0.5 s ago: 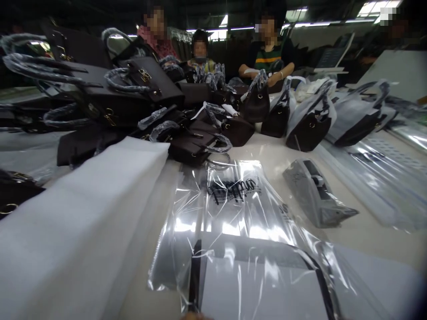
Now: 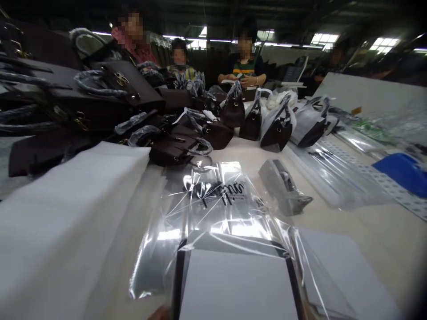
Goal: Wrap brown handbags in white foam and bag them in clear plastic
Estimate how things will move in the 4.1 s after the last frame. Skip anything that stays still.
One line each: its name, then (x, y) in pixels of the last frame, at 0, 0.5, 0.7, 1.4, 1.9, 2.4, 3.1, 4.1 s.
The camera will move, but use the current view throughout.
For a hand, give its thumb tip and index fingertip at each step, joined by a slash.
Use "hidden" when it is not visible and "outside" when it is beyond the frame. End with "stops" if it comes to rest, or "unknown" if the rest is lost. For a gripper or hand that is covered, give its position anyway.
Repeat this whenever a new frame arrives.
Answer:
brown handbag wrapped in white foam and card: hidden (245, 306) (241, 259) (237, 209) hidden hidden outside hidden
clear plastic bag with dudlin logo: hidden (238, 269) (238, 275) (237, 232) hidden hidden outside hidden

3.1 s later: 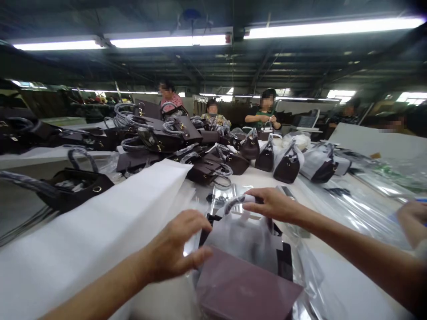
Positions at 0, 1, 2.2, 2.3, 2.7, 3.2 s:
brown handbag wrapped in white foam and card: (248, 262) (293, 218) (254, 317) (248, 305) (262, 288) (261, 230)
clear plastic bag with dudlin logo: (248, 271) (287, 239) outside (248, 318) (256, 277) (255, 231)
left hand: (211, 247)/(212, 226) (247, 155)/(233, 146) (245, 255)/(238, 253) (242, 250)/(236, 251) (242, 278)/(235, 285) (229, 218)/(229, 226)
right hand: (243, 208)/(243, 204) (316, 114)/(322, 126) (255, 235)/(257, 236) (254, 209)/(248, 214) (250, 235)/(245, 216) (270, 168)/(270, 173)

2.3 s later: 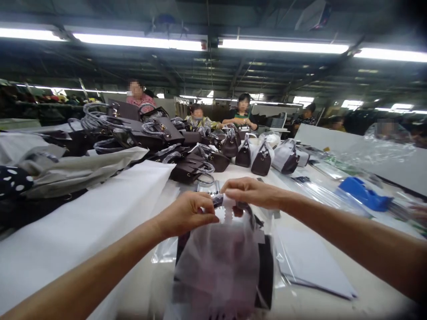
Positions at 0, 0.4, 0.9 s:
brown handbag wrapped in white foam and card: (223, 262) (233, 247) (228, 200)
clear plastic bag with dudlin logo: (223, 271) (234, 250) (229, 208)
left hand: (219, 224)/(214, 226) (218, 242)/(213, 250) (204, 194)/(204, 200)
right hand: (227, 190)/(224, 198) (230, 221)/(226, 207) (241, 160)/(242, 165)

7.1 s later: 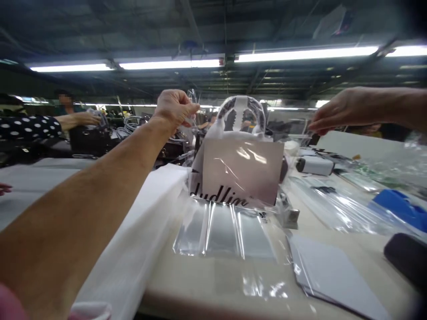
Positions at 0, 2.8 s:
brown handbag wrapped in white foam and card: (240, 162) (235, 191)
clear plastic bag with dudlin logo: (237, 171) (232, 197)
left hand: (196, 100)/(194, 111) (218, 139)/(212, 138)

